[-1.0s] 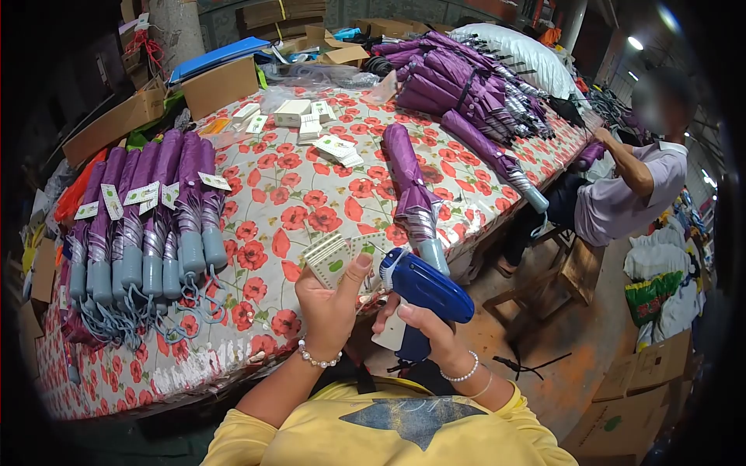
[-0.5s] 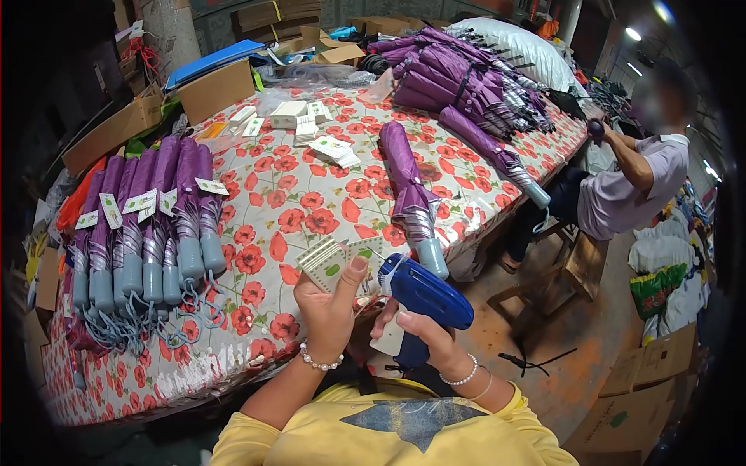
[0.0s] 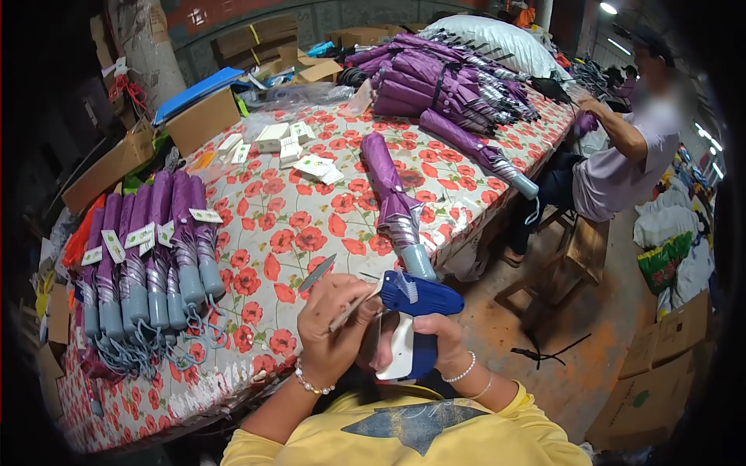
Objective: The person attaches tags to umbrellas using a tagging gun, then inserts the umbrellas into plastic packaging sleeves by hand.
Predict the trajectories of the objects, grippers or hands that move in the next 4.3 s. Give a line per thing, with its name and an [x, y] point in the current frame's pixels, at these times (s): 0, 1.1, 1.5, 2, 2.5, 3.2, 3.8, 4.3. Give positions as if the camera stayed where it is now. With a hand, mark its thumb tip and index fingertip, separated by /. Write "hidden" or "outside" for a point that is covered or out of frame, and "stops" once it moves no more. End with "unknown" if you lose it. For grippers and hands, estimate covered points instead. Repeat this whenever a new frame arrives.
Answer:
blue tagging gun: [417, 310] [420, 297] [405, 295] [399, 294] [403, 301] [403, 310] [398, 301] [390, 292]
folded purple umbrella with gray-blue handle: [393, 203] [374, 244] [373, 243] [382, 243] [374, 244] [371, 254] [382, 245] [384, 244]
stack of white paper tags: [347, 312] [339, 243] [334, 251] [325, 254] [332, 255] [339, 261] [340, 269] [344, 277]
single white tag with green logo: [366, 296] [380, 284] [368, 280] [364, 270] [370, 278] [364, 290] [361, 277] hidden
left hand: [376, 301]/[370, 283] [354, 268]/[351, 245] [347, 263]/[340, 255] [341, 261]/[336, 258] [344, 263]/[335, 249] [342, 264]/[339, 260] [339, 272]/[341, 260] [335, 282]/[343, 265]
right hand: [420, 321]/[380, 326] [409, 308]/[398, 307] [389, 309]/[380, 303] [385, 308]/[376, 298] [388, 311]/[378, 313] [385, 320]/[375, 313] [379, 314]/[377, 285] [376, 301]/[367, 301]

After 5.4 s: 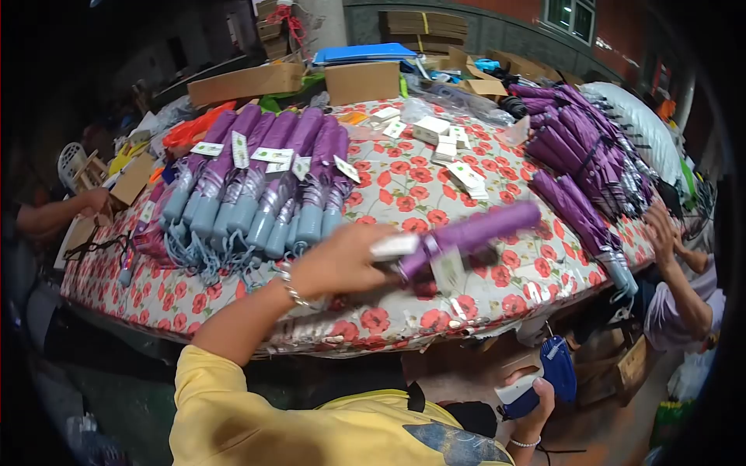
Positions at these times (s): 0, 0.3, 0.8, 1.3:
blue tagging gun: [550, 375] [542, 366] [532, 356] [514, 358]
folded purple umbrella with gray-blue handle: [441, 242] [238, 98] [206, 149] [196, 173]
stack of white paper tags: [394, 246] [212, 123] [306, 189] [448, 288]
single white tag with green logo: [448, 270] [259, 109] hidden hidden
left hand: [393, 274]/[402, 238] [232, 145]/[219, 135] [201, 148]/[191, 144] [447, 303]/[456, 303]
right hand: [540, 382]/[517, 379] [533, 372]/[514, 367] [523, 361]/[505, 356] [496, 375]/[482, 366]

